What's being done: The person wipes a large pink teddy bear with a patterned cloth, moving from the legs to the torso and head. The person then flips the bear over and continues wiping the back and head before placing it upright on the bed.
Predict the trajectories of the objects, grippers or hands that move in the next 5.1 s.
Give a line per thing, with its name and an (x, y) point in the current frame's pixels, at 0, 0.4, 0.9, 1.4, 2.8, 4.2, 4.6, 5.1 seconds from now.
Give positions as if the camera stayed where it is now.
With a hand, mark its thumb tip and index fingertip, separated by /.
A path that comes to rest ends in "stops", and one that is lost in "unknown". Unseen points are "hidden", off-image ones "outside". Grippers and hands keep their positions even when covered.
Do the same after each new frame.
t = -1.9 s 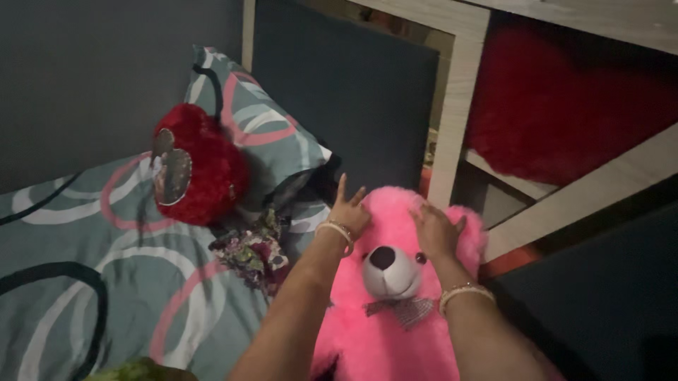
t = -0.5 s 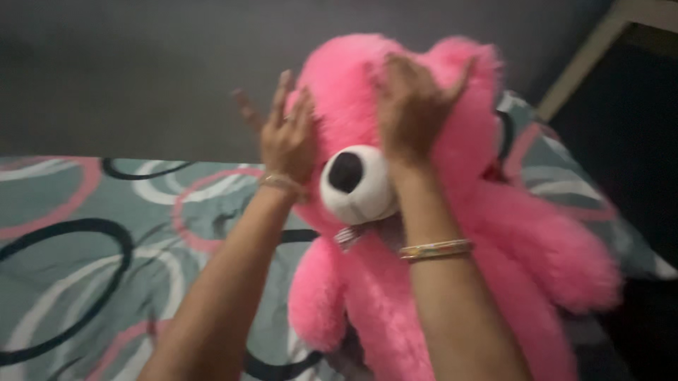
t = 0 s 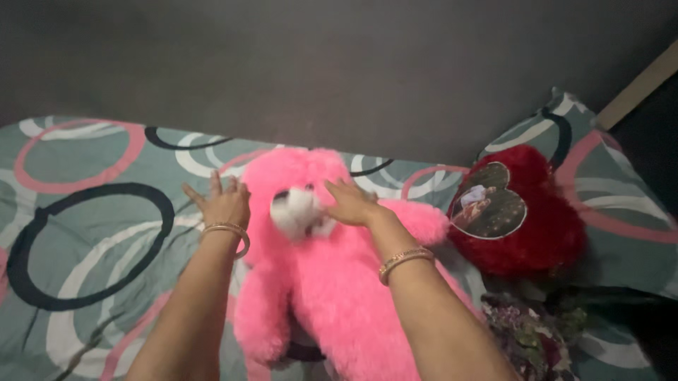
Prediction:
large pink teddy bear: (344, 296) (352, 291) (358, 298) (360, 263) (321, 236) (323, 244) stops
patterned floral cloth: (530, 333) (530, 333) (530, 333) (530, 333) (528, 316) (501, 304) (506, 314) (496, 313)
left hand: (247, 191)/(242, 181) (297, 267)/(316, 213) (316, 257)/(336, 236) (305, 209)/(317, 197) (430, 291)/(450, 254) (404, 320)/(440, 288) (407, 339)/(443, 309) (403, 325)/(403, 322)
right hand: (319, 210)/(327, 180) (359, 276)/(372, 225) (374, 261)/(393, 237) (374, 191)/(380, 185) (517, 336)/(514, 283) (481, 295)/(477, 277) (478, 312)/(469, 292) (470, 315)/(462, 294)

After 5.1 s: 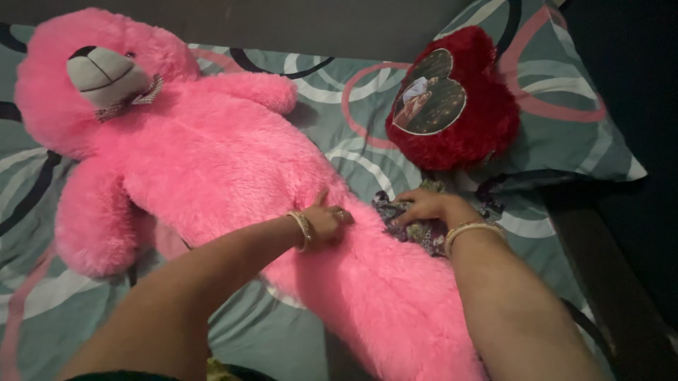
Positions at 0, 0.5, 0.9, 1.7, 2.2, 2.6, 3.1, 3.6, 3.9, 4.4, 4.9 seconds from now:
large pink teddy bear: (238, 175) (241, 149) (243, 150) (237, 148) (237, 154) (230, 148) (247, 147) (240, 148) (240, 145) (233, 148) (243, 150)
patterned floral cloth: (418, 222) (435, 117) (449, 80) (320, 172) (307, 193) (347, 204) (411, 206) (310, 225) (343, 234) (477, 236) (367, 200)
left hand: (331, 244)/(333, 241) (355, 155)/(359, 155) (361, 175)/(364, 155) (289, 170)/(285, 146) (283, 169)/(285, 147) (286, 172)/(287, 147) (290, 200)/(300, 162) (285, 202)/(293, 165) (288, 186)/(290, 160) (334, 198)/(326, 176) (331, 209)/(327, 184)
right hand: (397, 226)/(393, 207) (447, 135)/(446, 112) (450, 103)/(458, 73) (318, 163)/(326, 140) (306, 223)/(296, 170) (345, 219)/(324, 196) (402, 200)/(404, 189) (315, 230)/(292, 207) (344, 234)/(320, 215) (463, 238)/(451, 215) (362, 194)/(351, 167)

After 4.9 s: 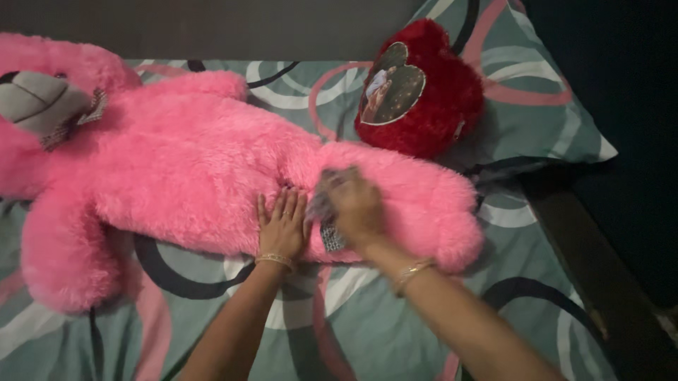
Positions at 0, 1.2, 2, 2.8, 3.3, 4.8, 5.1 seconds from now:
large pink teddy bear: (212, 169) (204, 167) (209, 164) (209, 167) (200, 173) stops
patterned floral cloth: (333, 206) (348, 226) (467, 207) (491, 187) (304, 216) (468, 168) (337, 163)
left hand: (308, 219)/(301, 194) (310, 214)/(307, 190) (321, 221)/(312, 190) (323, 223)/(313, 196) (249, 224)/(251, 195) (264, 208)/(257, 188) (306, 206)/(299, 172)
right hand: (336, 200)/(322, 174) (360, 249)/(340, 228) (466, 231)/(455, 212) (478, 209)/(483, 183) (288, 244)/(273, 223) (452, 184)/(461, 167) (336, 180)/(330, 171)

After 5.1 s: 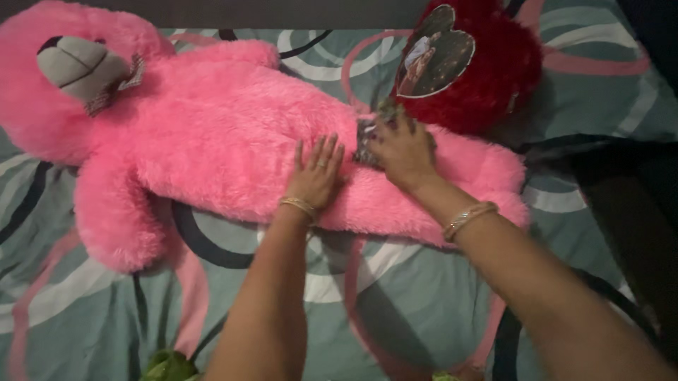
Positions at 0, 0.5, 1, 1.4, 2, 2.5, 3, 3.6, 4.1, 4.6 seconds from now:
large pink teddy bear: (242, 138) (242, 130) (240, 139) (242, 138) (245, 142) (242, 145) (247, 143) (243, 145) (237, 144) (252, 149)
patterned floral cloth: (381, 135) (525, 166) (389, 147) (396, 169) (357, 128) (441, 142) (512, 121) (458, 167) (517, 152) (305, 105)
left hand: (345, 179)/(340, 144) (350, 180)/(347, 154) (353, 172)/(343, 136) (354, 155)/(362, 120) (341, 181)/(350, 169) (337, 187)/(349, 173) (340, 184)/(348, 169) (340, 184)/(347, 171) (339, 169)/(346, 148) (273, 146)/(277, 117)
right hand: (379, 153)/(374, 143) (508, 168)/(538, 156) (402, 164)/(392, 147) (409, 185)/(394, 174) (376, 148)/(364, 124) (453, 156)/(453, 138) (501, 145)/(519, 126) (460, 191)/(450, 185) (487, 149)/(491, 143) (311, 121)/(302, 113)

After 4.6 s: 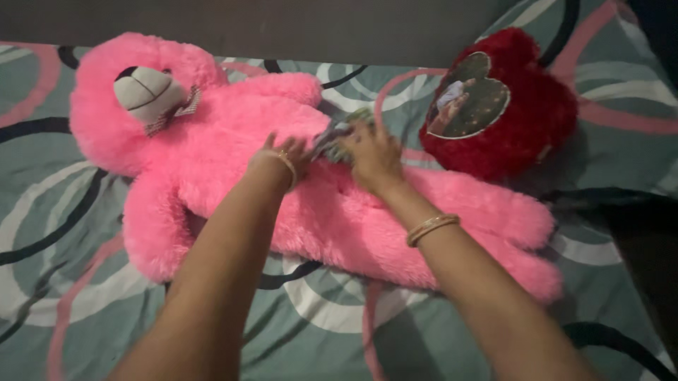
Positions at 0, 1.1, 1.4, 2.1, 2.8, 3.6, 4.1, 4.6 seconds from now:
large pink teddy bear: (286, 175) (284, 174) (285, 176) (283, 174) (280, 173) (285, 176) (288, 175) (323, 180)
patterned floral cloth: (341, 138) (316, 195) (369, 184) (292, 224) (489, 220) (381, 173) (380, 172) (413, 160)
left hand: (307, 174)/(313, 145) (303, 196)/(307, 155) (307, 182)/(310, 156) (305, 185)/(311, 159) (304, 184)/(309, 161) (311, 227)/(321, 182) (322, 207)/(329, 190) (356, 187)/(362, 168)
right hand: (345, 152)/(337, 144) (327, 209)/(313, 202) (375, 203)/(370, 196) (313, 246)/(298, 244) (449, 252)/(456, 224) (384, 194)/(383, 155) (395, 186)/(392, 162) (437, 178)/(440, 157)

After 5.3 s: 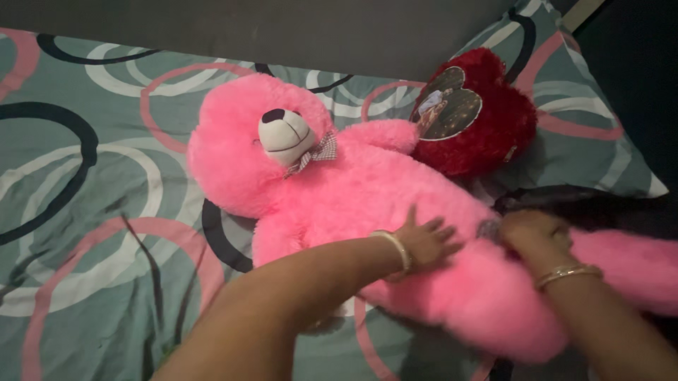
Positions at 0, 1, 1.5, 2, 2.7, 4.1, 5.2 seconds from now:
large pink teddy bear: (408, 233) (384, 235) (381, 229) (381, 228) (383, 230) (380, 227) (386, 236)
patterned floral cloth: (493, 230) (337, 161) (330, 177) (429, 157) (334, 151) (469, 213) (317, 229)
left hand: (449, 266)/(461, 242) (305, 149)/(305, 119) (287, 160)/(298, 139) (290, 164)/(302, 142) (293, 164)/(304, 143) (295, 165)/(305, 147) (283, 130)/(292, 105)
right hand: (511, 240)/(524, 236) (352, 176)/(317, 144) (331, 198)/(317, 179) (419, 160)/(429, 156) (327, 162)/(328, 152) (471, 224)/(461, 213) (335, 235)/(317, 228)

